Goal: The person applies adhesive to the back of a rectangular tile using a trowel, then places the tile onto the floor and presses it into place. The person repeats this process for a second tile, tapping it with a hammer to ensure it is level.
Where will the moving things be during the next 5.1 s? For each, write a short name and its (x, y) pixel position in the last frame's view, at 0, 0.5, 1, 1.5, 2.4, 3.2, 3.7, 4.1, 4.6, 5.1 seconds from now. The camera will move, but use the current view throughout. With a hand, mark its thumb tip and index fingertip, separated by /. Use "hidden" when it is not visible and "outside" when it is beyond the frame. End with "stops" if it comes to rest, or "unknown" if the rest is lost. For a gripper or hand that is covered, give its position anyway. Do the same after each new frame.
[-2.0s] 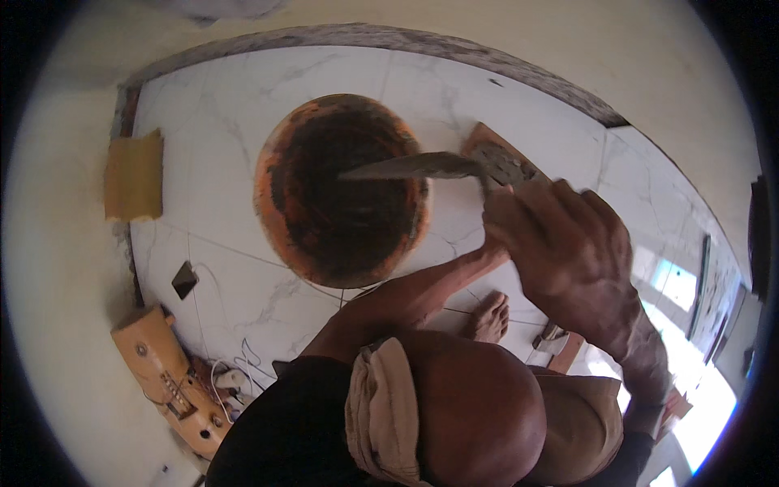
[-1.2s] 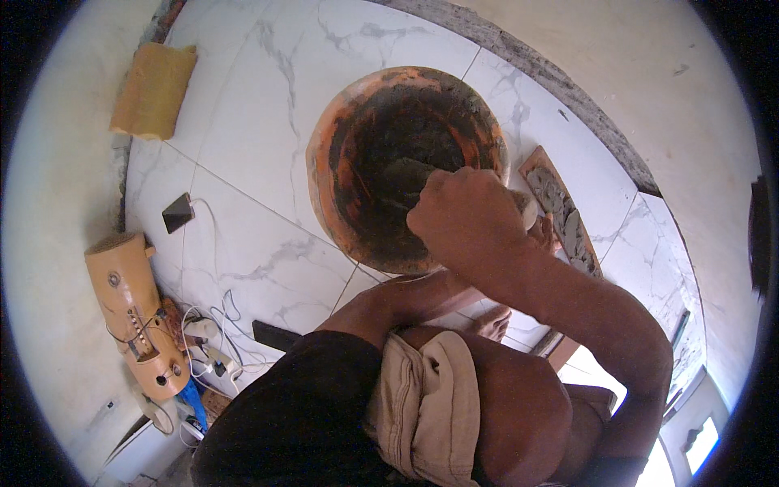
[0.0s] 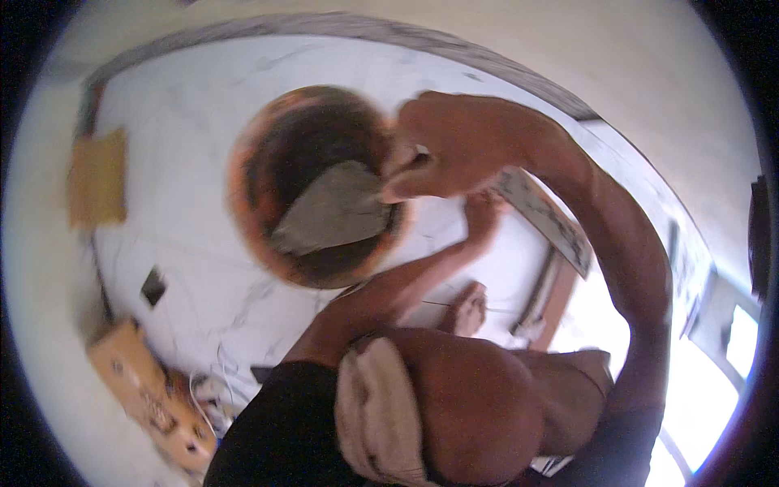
pointed steel trowel with wooden handle: (353, 202) (575, 237) (557, 244) (552, 281) (384, 199) stops
long white skirting tile with terracotta back: (538, 209) (517, 189) (524, 197) (525, 200) (507, 190) (511, 196) (489, 109) (493, 98) (483, 80) (487, 76)
left hand: (498, 183)/(502, 189) (481, 176)/(488, 189) (477, 174)/(483, 185) (475, 175)/(482, 186) (466, 175)/(477, 189) (468, 170)/(464, 178) (402, 97)/(388, 92) (385, 73)/(383, 75) (380, 52)/(376, 59) (399, 59)/(342, 36)
right hand: (399, 193)/(422, 177) (595, 273)/(597, 265) (549, 289)/(557, 276) (528, 325)/(542, 312) (532, 204)/(537, 196) (587, 260)/(578, 250) (593, 165)/(579, 156) (583, 141)/(569, 134) (569, 128)/(561, 126) (582, 130)/(574, 129)

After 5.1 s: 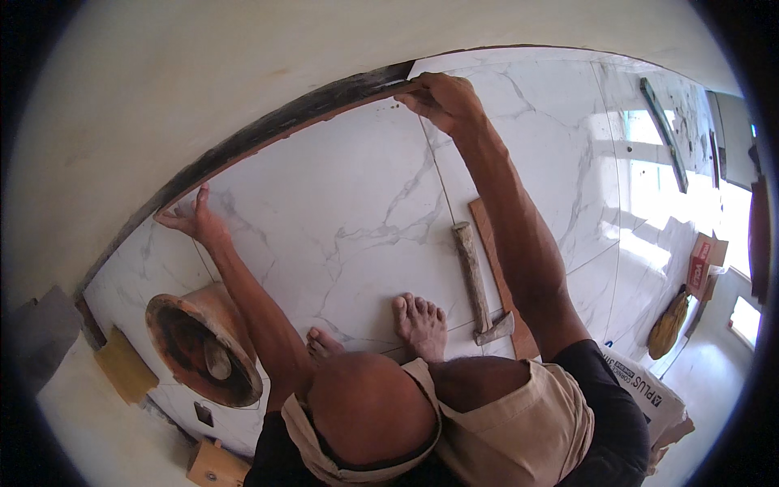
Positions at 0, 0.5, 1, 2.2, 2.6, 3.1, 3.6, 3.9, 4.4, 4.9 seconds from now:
long white skirting tile with terracotta back: (271, 134) (285, 128) (283, 125) (282, 115) (282, 111) (273, 118) (275, 121) stops
left hand: (210, 181)/(166, 200) (210, 177)/(163, 200) (208, 175)/(159, 203) (204, 173)/(158, 199) (202, 174)/(156, 199) (197, 178)/(154, 201) (205, 172)/(158, 201) (207, 171)/(158, 200) (213, 167)/(163, 200) (244, 152)/(190, 182)
right hand: (423, 83)/(417, 88) (415, 96)/(410, 97) (385, 98)/(411, 88) (382, 100)/(417, 92) (378, 96)/(404, 85) (379, 95)/(402, 86) (379, 95)/(403, 88) (383, 95)/(406, 88) stops

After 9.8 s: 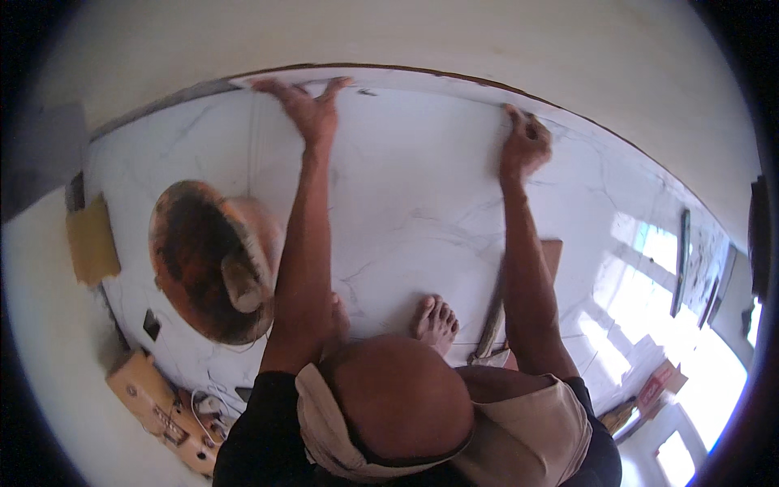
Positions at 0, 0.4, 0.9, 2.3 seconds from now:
left hand: (343, 80)/(254, 85) (334, 75)/(253, 84) (318, 77)/(242, 92) (312, 81)/(230, 90)
right hand: (508, 108)/(522, 118) (499, 109)/(521, 116) (516, 122)/(523, 120) (520, 116)/(521, 112)

